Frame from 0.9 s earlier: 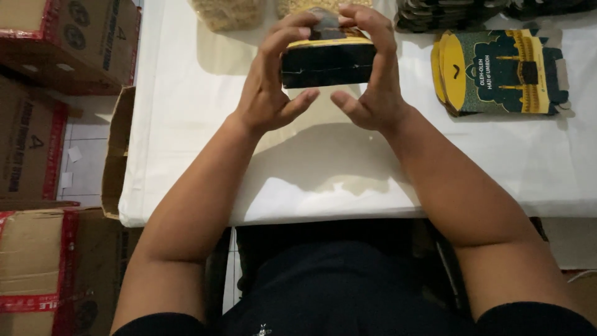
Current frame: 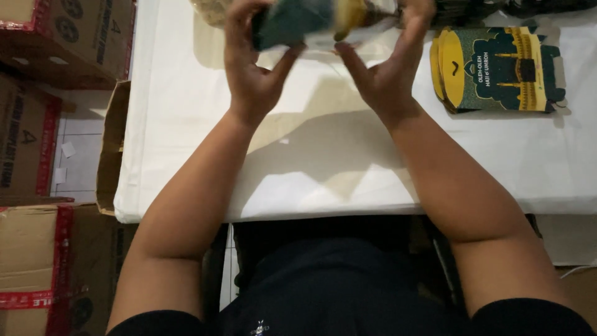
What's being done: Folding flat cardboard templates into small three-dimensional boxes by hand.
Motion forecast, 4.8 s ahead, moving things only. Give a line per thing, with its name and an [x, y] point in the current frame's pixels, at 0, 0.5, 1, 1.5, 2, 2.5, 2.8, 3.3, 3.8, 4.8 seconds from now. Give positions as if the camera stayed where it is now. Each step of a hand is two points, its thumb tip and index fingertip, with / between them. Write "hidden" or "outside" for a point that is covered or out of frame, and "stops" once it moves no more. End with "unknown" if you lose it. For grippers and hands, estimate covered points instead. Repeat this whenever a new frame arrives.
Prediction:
green and yellow cardboard gift box: [322, 21] [332, 15] [312, 44] [313, 39] [317, 46] [313, 51] [310, 48] [310, 50] [308, 51] [316, 52]
left hand: [296, 39]/[264, 8] [277, 22]/outside [330, 79]/outside [309, 63]/[279, 3] [324, 69]/[292, 3] [300, 57]/outside [278, 53]/outside [275, 44]/[275, 5] [288, 45]/[279, 32] [305, 45]/[282, 45]
right hand: [341, 49]/[416, 2] [355, 30]/outside [351, 47]/[346, 3] [380, 23]/[369, 5] [356, 56]/[354, 37] [351, 39]/[346, 38] [329, 62]/[326, 30] [325, 57]/[330, 25] [327, 55]/[354, 24] [357, 38]/[353, 22]

